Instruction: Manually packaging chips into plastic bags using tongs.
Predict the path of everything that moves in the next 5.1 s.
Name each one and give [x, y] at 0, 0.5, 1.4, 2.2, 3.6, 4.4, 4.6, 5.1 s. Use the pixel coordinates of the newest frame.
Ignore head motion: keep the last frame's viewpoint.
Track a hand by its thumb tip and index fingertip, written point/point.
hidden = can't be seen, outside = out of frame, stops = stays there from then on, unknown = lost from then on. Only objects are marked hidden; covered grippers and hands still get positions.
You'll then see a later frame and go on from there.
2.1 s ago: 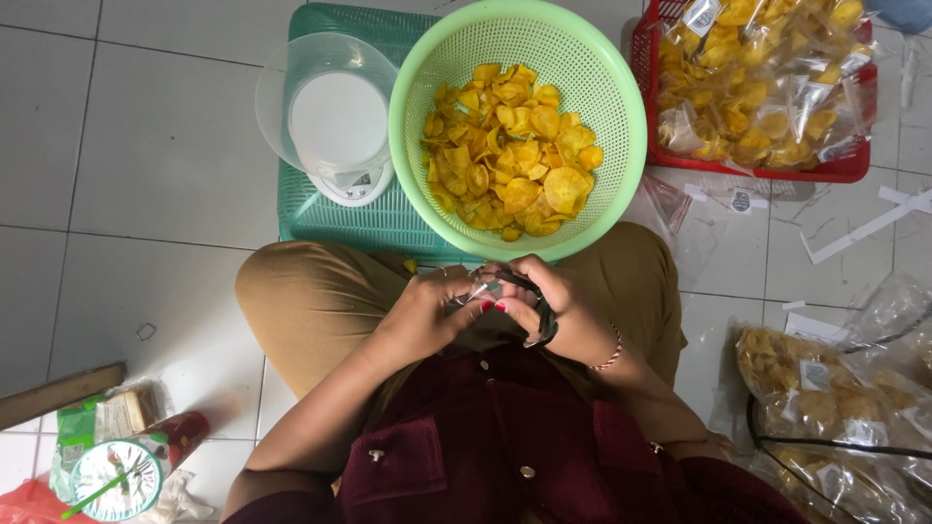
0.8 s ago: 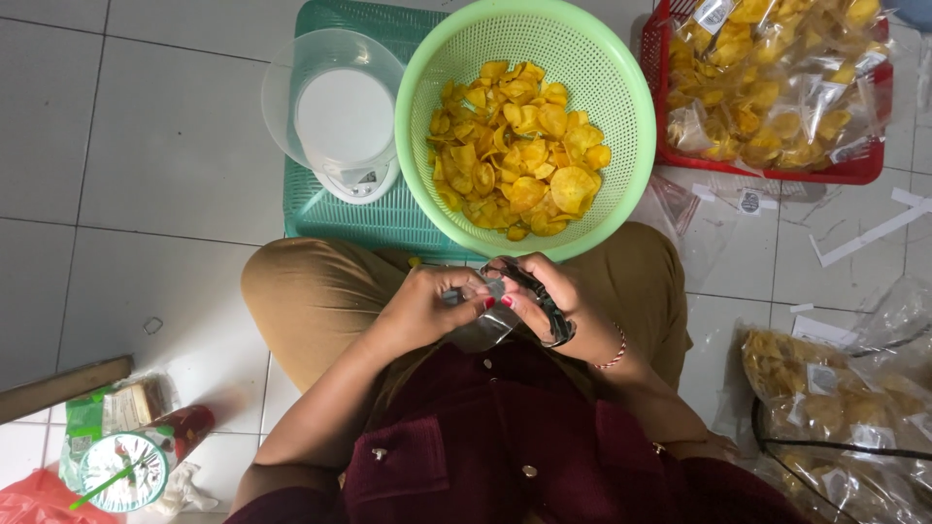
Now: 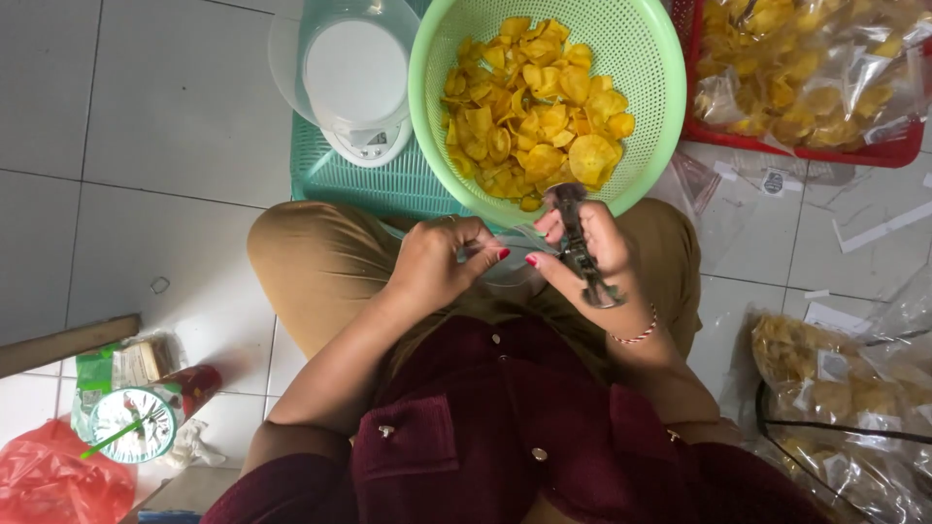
metal tongs: [578, 247] [594, 217] [541, 238] [537, 255] [536, 333] [529, 336] [523, 315] [534, 263]
clear plastic bag: [513, 269] [506, 297] [472, 299] [464, 285] [447, 246] [446, 252] [443, 245] [419, 230]
left hand: [496, 258]/[489, 254] [516, 279]/[509, 278] [517, 288]/[513, 277] [517, 298]/[511, 274] [480, 260]/[419, 173] [468, 248]/[417, 169] [454, 248]/[406, 167] [433, 228]/[385, 155]
right hand: [527, 254]/[549, 218] [538, 243]/[543, 229] [519, 271]/[521, 241] [512, 275]/[515, 251] [508, 274]/[519, 254] [522, 263]/[506, 258] [510, 252]/[514, 239] [505, 249]/[514, 238]

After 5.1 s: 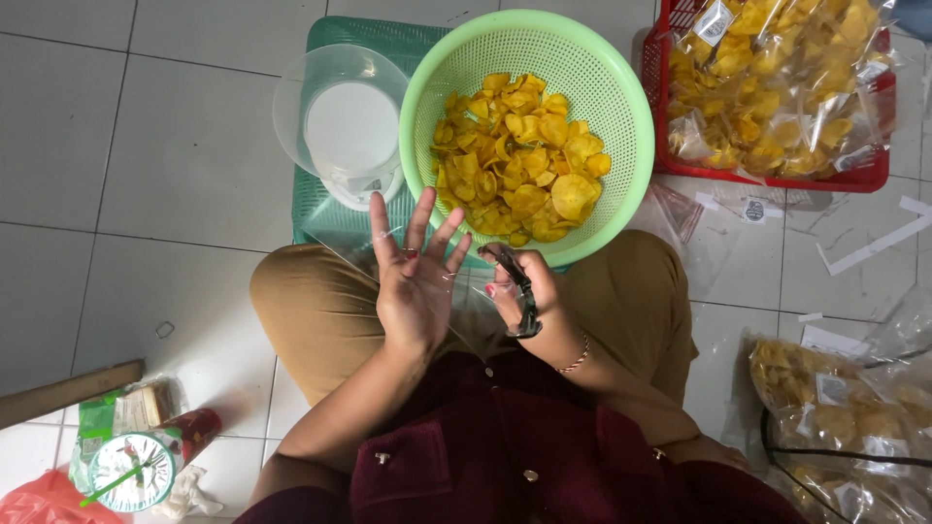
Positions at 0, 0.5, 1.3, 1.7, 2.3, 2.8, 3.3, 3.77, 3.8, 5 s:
metal tongs: [518, 291] [533, 319] [504, 291] [538, 356] [475, 359] [571, 221] [606, 182] [560, 201] [557, 202] [564, 137]
clear plastic bag: [408, 265] [432, 269] [457, 273] [419, 252] [416, 250] [361, 244] [353, 240] [347, 241] stops
large round yellow chip: [574, 195] [574, 195] [574, 195] [574, 195] [574, 195] [574, 195] [574, 195] [537, 204] [538, 204] [487, 196]
left hand: [420, 262]/[374, 197] [456, 256]/[419, 211] [427, 236]/[428, 211] [388, 213]/[388, 188] [417, 224]/[404, 189] [364, 225]/[353, 197] [354, 231]/[344, 203] [351, 230]/[343, 203] [351, 230]/[343, 203] [341, 232]/[340, 203]
right hand: [490, 279]/[498, 268] [509, 275]/[516, 261] [476, 270]/[500, 257] [476, 323]/[503, 290] [444, 344]/[463, 316] [541, 280]/[570, 233] [611, 203]/[632, 184] [561, 228]/[578, 180] [555, 230]/[573, 181] [572, 145]/[572, 119]

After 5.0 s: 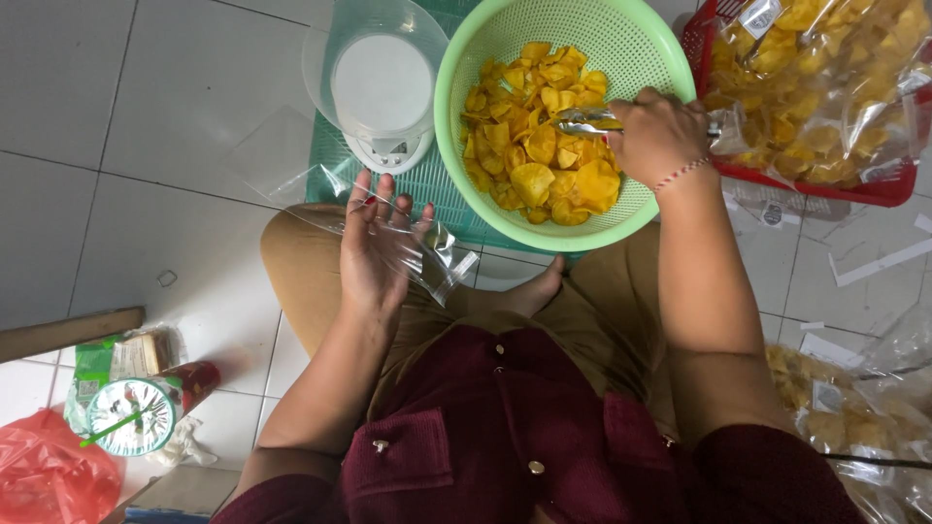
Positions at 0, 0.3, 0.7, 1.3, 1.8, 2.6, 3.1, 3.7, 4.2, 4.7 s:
metal tongs: [604, 124] [604, 132] [630, 202] [538, 255] [558, 252] [623, 231] [600, 206] [564, 192] [593, 176] [590, 163]
clear plastic bag: [364, 215] [363, 216] [382, 188] [471, 209] [409, 158] [520, 212] [404, 199] [386, 216] [392, 217] [394, 217]
angular yellow chip: [542, 144] [546, 147] [576, 145] [488, 202] [441, 183] [520, 221] [415, 214] [397, 232] stops
left hand: [367, 201]/[365, 169] [364, 202]/[362, 170] [391, 166]/[378, 134] [472, 180]/[452, 132] [430, 165]/[418, 122] [475, 164]/[500, 136] [351, 176]/[372, 132] [336, 198]/[358, 160] [341, 196]/[366, 159] [344, 195]/[370, 159]
right hand: [613, 134]/[615, 105] [617, 131]/[614, 128] [628, 217]/[623, 211] [547, 275]/[536, 264] [574, 265]/[552, 278] [578, 251]/[587, 204] [601, 228]/[614, 189] [567, 216]/[591, 176] [603, 186]/[608, 178] [599, 173]/[603, 167]

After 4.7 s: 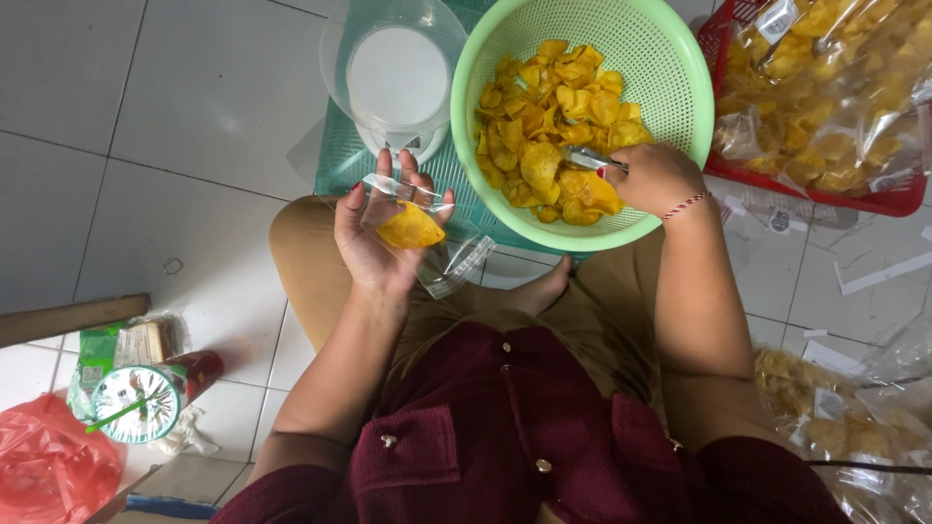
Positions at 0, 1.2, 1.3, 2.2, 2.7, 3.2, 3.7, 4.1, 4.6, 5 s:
metal tongs: [600, 162] [585, 160] [583, 162] [590, 173] [580, 258] [532, 271] [529, 267] [543, 280] [523, 263] [510, 246]
clear plastic bag: [403, 211] [400, 216] [399, 216] [397, 220] [404, 178] [435, 194] [450, 195] [420, 183] [456, 199] [465, 200]
angular yellow chip: [411, 227] [407, 231] [408, 231] [407, 230] [433, 201] [458, 205] [455, 200] [425, 191] [459, 201] [455, 191]
large round yellow chip: [540, 164] [540, 164] [540, 164] [533, 186] [535, 211] [483, 229] [462, 217] [444, 206] [465, 213] [456, 199]
left hand: [355, 187]/[381, 152] [352, 190]/[380, 154] [352, 190]/[380, 155] [353, 191]/[380, 156] [379, 169]/[387, 127] [420, 179]/[423, 127] [435, 187]/[438, 137] [403, 175]/[408, 124] [442, 191]/[448, 140] [481, 209]/[474, 157]
right hand: [610, 171]/[613, 166] [592, 173]/[590, 148] [588, 174]/[587, 147] [606, 179]/[593, 170] [582, 271]/[576, 263] [539, 292]/[534, 282] [539, 294]/[527, 261] [558, 321]/[549, 259] [537, 296]/[536, 249] [522, 284]/[523, 239]

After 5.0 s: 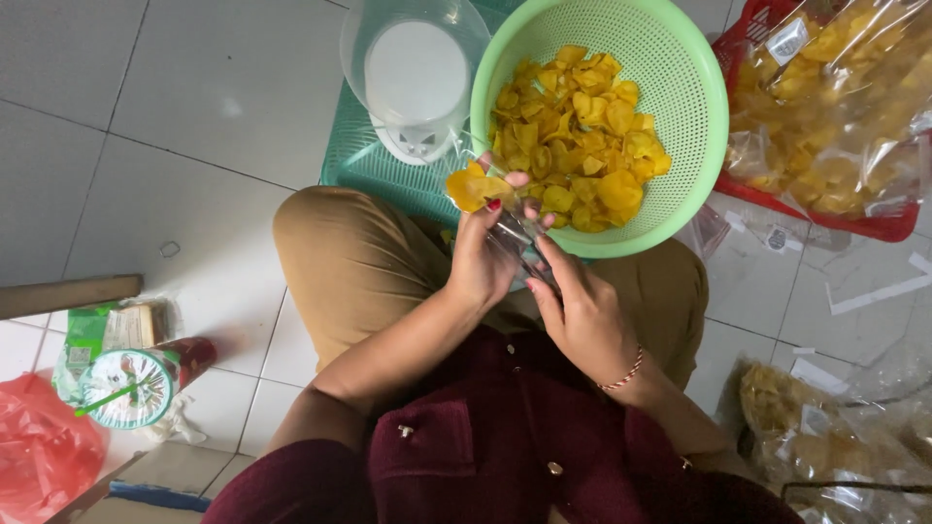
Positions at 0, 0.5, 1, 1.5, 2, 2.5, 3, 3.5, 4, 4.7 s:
metal tongs: [521, 245] [583, 218] [600, 239] [604, 241] [595, 243] [608, 244] [577, 267] [630, 228] [583, 217] [574, 227]
clear plastic bag: [478, 196] [478, 200] [502, 210] [493, 212] [474, 206] [477, 226] [500, 245] [471, 237] [445, 231] [444, 224]
angular yellow chip: [469, 186] [453, 177] [482, 176] [463, 175] [434, 167] [431, 178] [465, 206] [432, 194] [398, 193] [394, 184]
large round yellow chip: [484, 191] [478, 185] [502, 189] [480, 180] [456, 172] [450, 189] [478, 212] [444, 199] [412, 194] [408, 187]
left hand: [495, 206]/[489, 154] [471, 193]/[479, 135] [525, 210]/[522, 233] [496, 199]/[507, 213] [487, 198]/[501, 181] [403, 165]/[411, 109] [437, 171]/[435, 144] [387, 161]/[413, 144] [355, 165]/[384, 141] [352, 161]/[379, 134]
right hand: [531, 283]/[535, 238] [542, 282]/[598, 202] [558, 259]/[589, 207] [557, 265]/[583, 211] [552, 271]/[573, 216] [560, 287]/[602, 218] [564, 248]/[561, 223] [610, 248]/[654, 201] [567, 246]/[593, 200] [569, 265]/[585, 208]

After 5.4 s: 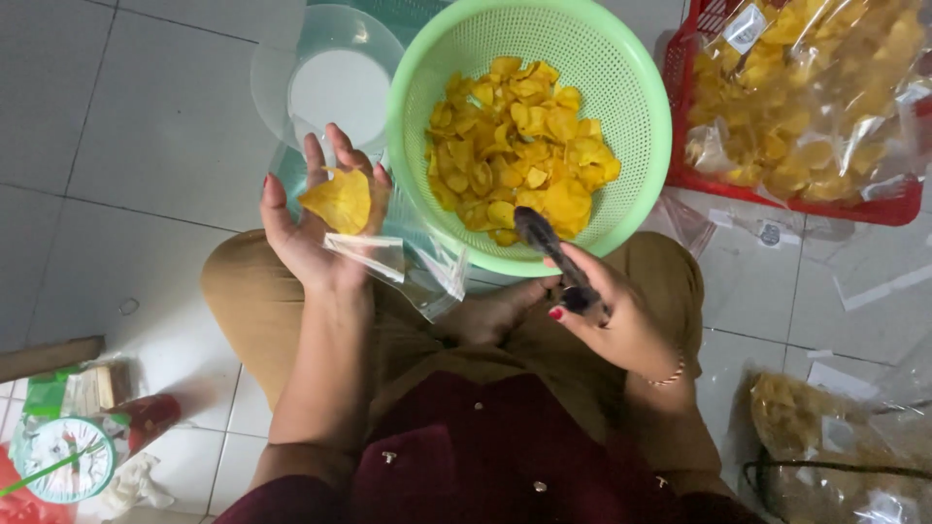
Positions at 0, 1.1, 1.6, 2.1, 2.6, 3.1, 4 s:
metal tongs: [562, 265] [579, 155] [597, 151] [635, 259] [562, 246] [546, 248] [561, 164]
clear plastic bag: [376, 237] [382, 240] [387, 236] [441, 167] [493, 202] [497, 204] [369, 201]
angular yellow chip: [323, 198] [329, 205] [328, 206] [397, 159] [460, 178] [453, 174] [295, 171]
large round yellow chip: [344, 201] [350, 208] [351, 207] [425, 161] [483, 179] [471, 177] [317, 171]
small yellow chip: hidden hidden [530, 143] [546, 219] [485, 214] [482, 184] [324, 189]
left hand: [266, 178]/[306, 142] [284, 185]/[314, 151] [281, 190]/[307, 158] [350, 144]/[355, 101] [460, 186]/[438, 132] [494, 209]/[479, 150] [287, 179]/[300, 139]
right hand: [544, 314]/[555, 241] [587, 177]/[602, 156] [601, 169]/[607, 153] [622, 270]/[637, 244] [558, 264]/[571, 237] [553, 267]/[558, 235] [550, 202]/[595, 137]

